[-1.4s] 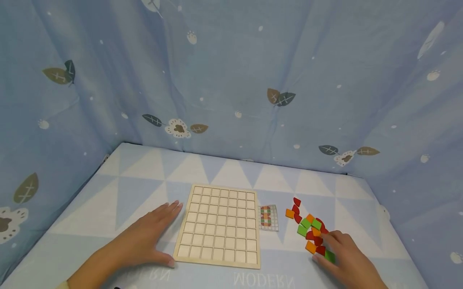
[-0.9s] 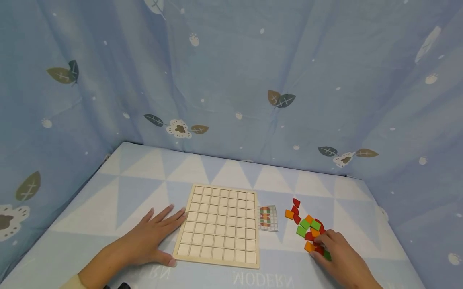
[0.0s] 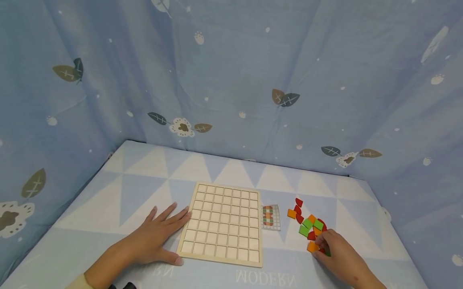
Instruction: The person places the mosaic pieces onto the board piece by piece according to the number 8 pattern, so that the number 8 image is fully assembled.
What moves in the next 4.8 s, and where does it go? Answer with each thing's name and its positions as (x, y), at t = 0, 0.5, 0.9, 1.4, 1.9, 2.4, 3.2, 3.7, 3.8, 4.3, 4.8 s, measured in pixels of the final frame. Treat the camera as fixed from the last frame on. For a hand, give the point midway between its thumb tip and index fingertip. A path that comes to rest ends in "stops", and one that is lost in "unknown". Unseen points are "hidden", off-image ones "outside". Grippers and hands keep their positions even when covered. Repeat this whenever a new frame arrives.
orange square tile: (313, 247) (303, 238) (274, 211) (245, 191) (230, 186) (227, 191) stops
right hand: (312, 252) (304, 240) (275, 211) (246, 189) (231, 185) (228, 190) (246, 200) (289, 210) (294, 215) (306, 237) (308, 243)

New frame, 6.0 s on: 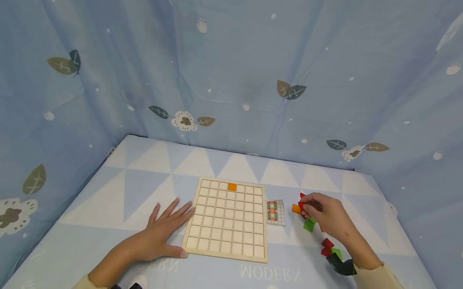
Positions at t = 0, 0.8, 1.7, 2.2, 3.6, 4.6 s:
red quarter-circle tile: (302, 206) (260, 184) (241, 187) stops
right hand: (300, 207) (261, 184) (240, 185) (239, 188) (290, 199) (310, 229)

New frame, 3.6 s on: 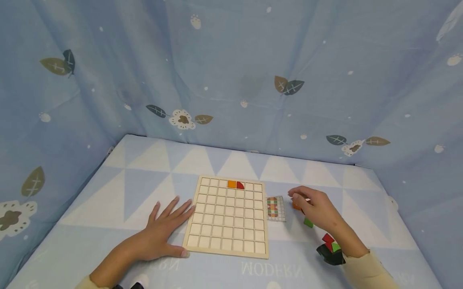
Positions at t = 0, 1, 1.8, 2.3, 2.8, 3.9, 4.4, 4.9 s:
green square tile: (308, 222) (309, 221) (308, 226) (306, 227) (297, 220) (248, 195) (242, 193) (239, 193)
right hand: (290, 195) (310, 225) (309, 229) (308, 228) (299, 220) (248, 195) (241, 191) (239, 192)

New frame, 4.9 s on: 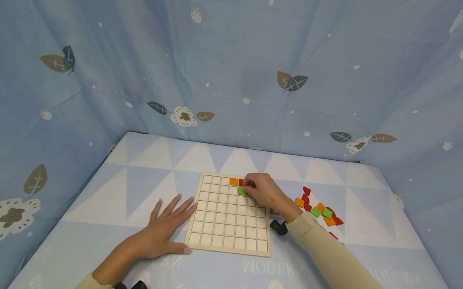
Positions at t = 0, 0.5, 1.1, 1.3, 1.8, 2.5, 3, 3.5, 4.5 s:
red quarter-circle tile: hidden (332, 237) (332, 237) (332, 237) (332, 237) (332, 237) (332, 236) (331, 235) (318, 235)
right hand: (241, 190) (241, 190) (257, 193) (269, 196) (301, 210) (325, 232) (329, 239) (327, 238) (316, 232)

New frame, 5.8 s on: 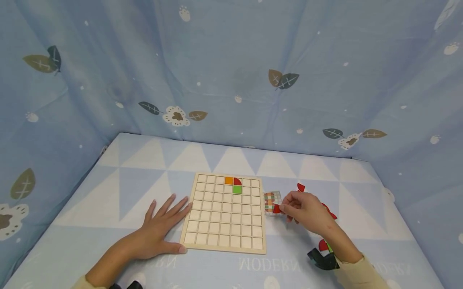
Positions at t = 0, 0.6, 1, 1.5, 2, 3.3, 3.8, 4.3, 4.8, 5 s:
red quarter-circle tile: (277, 209) (240, 197) stops
right hand: (280, 209) (242, 196) (237, 196) (236, 197) (270, 196) (322, 224) stops

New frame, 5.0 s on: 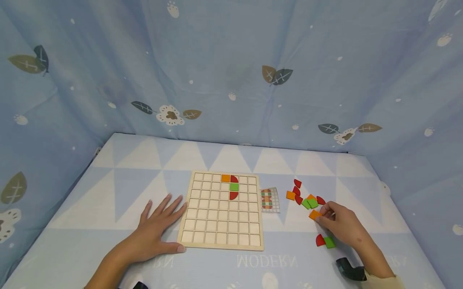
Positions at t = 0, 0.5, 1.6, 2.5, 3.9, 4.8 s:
orange square tile: (315, 215) (300, 205) (225, 192) stops
right hand: (317, 218) (304, 207) (226, 190) (225, 193) (309, 235) (312, 239)

